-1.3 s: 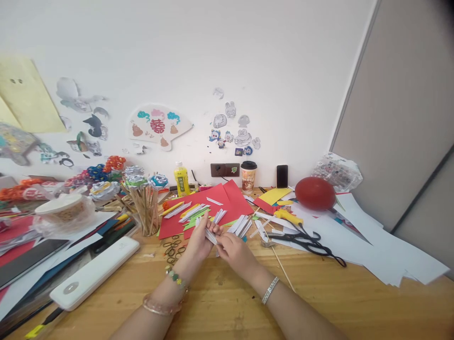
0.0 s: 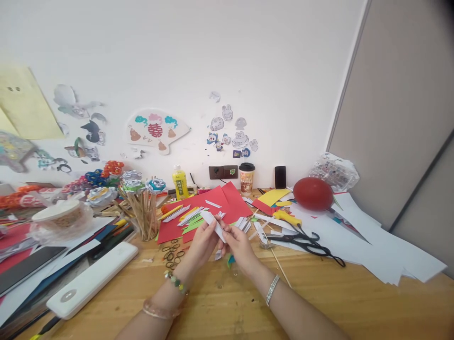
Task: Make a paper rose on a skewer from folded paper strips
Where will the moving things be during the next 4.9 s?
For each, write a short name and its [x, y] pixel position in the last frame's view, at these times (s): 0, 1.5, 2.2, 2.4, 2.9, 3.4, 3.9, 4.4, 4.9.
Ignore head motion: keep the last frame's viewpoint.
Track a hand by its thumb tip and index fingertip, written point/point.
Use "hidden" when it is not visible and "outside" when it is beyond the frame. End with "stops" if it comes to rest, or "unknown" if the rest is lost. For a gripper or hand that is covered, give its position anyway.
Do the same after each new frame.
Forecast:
bundle of folded white paper strips: [215, 227] [189, 212] [173, 233] [176, 225] [219, 224] [212, 228] [208, 226] [223, 231] [225, 233]
left hand: [217, 222]/[221, 220] [197, 217]/[190, 222] [173, 240]/[169, 244] [185, 230]/[178, 237] [229, 224]/[225, 231] [226, 229]/[217, 235] [222, 226]/[217, 232] unknown
right hand: [222, 230]/[223, 235] [232, 226]/[230, 219] [235, 228]/[231, 224] [229, 230]/[226, 227] [230, 221]/[232, 224] [227, 232]/[231, 235] [225, 234]/[214, 230] [229, 228]/[224, 216] [227, 229]/[223, 214]

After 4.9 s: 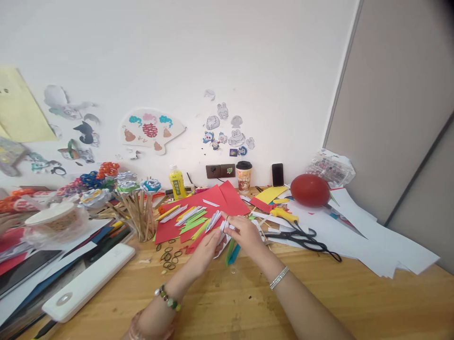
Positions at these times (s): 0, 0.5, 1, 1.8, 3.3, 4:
bundle of folded white paper strips: [222, 231] [226, 238] [229, 239] [227, 235] [231, 232] [234, 232]
dark rubber band: [225, 228] [228, 232] [224, 239] [227, 232] [228, 238] [231, 236]
right hand: [224, 227]/[219, 213] [226, 242]/[221, 229] [224, 250]/[223, 240] [225, 234]/[219, 229] [227, 241]/[224, 240] unknown

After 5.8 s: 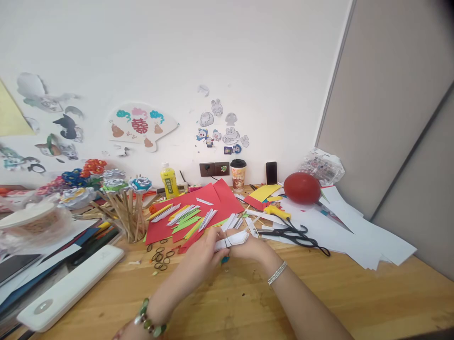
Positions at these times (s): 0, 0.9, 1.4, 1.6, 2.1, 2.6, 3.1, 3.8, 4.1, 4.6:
bundle of folded white paper strips: [230, 242] [210, 224] [225, 243] [226, 243] [220, 239] [213, 232] [199, 223] [213, 240] [216, 241] [223, 244]
dark rubber band: [227, 243] [224, 225] [225, 232] [222, 235] [216, 242] [212, 233] [203, 229] [217, 235] [215, 235] [213, 234]
left hand: [225, 248]/[229, 241] [217, 225]/[215, 239] [228, 244]/[226, 257] [229, 244]/[225, 258] [226, 244]/[226, 238] [221, 231]/[214, 232] [207, 221]/[199, 227] [220, 233]/[212, 243] [219, 235]/[212, 248] [221, 243]/[216, 259]
right hand: [222, 253]/[218, 252] [219, 225]/[208, 217] [227, 248]/[233, 251] unknown

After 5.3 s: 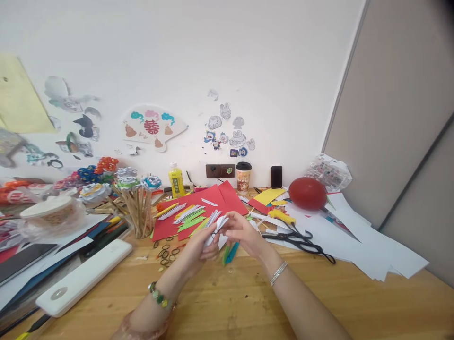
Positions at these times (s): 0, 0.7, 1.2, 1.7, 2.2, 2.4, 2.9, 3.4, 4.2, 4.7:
bundle of folded white paper strips: [217, 230] [221, 233] [219, 237] [224, 229] [224, 236] [222, 235] [219, 238] [222, 236] [226, 234] [225, 235]
left hand: [217, 224]/[214, 243] [226, 232]/[222, 239] [222, 228]/[225, 244] [225, 230]/[222, 241] [226, 237]/[223, 245] [223, 238]/[220, 245] [226, 228]/[224, 236] [228, 236]/[223, 246] [229, 234]/[226, 249] [229, 235]/[226, 248]
right hand: [226, 234]/[226, 221] [228, 219]/[225, 217] [225, 224]/[222, 221] [224, 226]/[230, 203] [226, 226]/[223, 213] [223, 232]/[222, 212] [225, 227]/[216, 216] [225, 228]/[217, 229] [228, 224]/[220, 225] [228, 223]/[219, 222]

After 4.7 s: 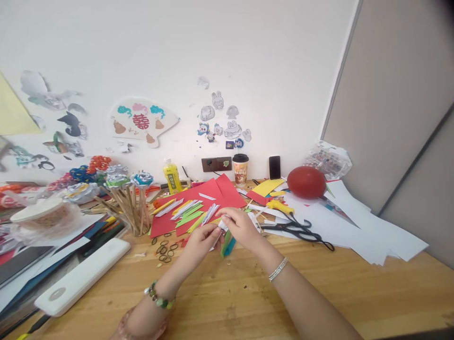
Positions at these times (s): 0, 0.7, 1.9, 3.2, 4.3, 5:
left hand: [225, 229]/[222, 242] [225, 229]/[221, 242] [223, 226]/[223, 239] [220, 228]/[221, 232] [225, 229]/[225, 225] [226, 227]/[223, 240]
right hand: [224, 217]/[215, 216] [221, 221]/[212, 220] [222, 219]/[213, 215] [222, 220]/[213, 213] [222, 220]/[217, 207] [220, 219]/[219, 218]

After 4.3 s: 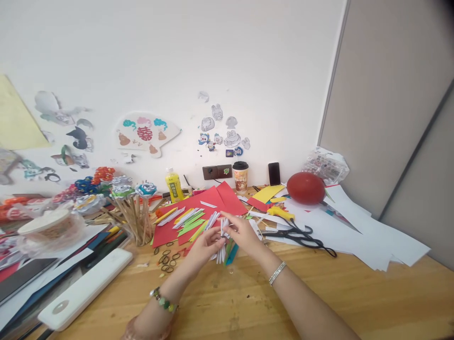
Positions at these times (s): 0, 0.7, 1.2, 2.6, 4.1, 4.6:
left hand: [228, 237]/[227, 233] [228, 235]/[226, 248] [230, 237]/[233, 245] [225, 234]/[227, 234] [219, 236]/[219, 219] [219, 236]/[219, 219]
right hand: [224, 228]/[219, 214] [222, 227]/[221, 226] [227, 222]/[225, 220] [223, 229]/[221, 230] [216, 233]/[211, 231] [216, 233]/[212, 231]

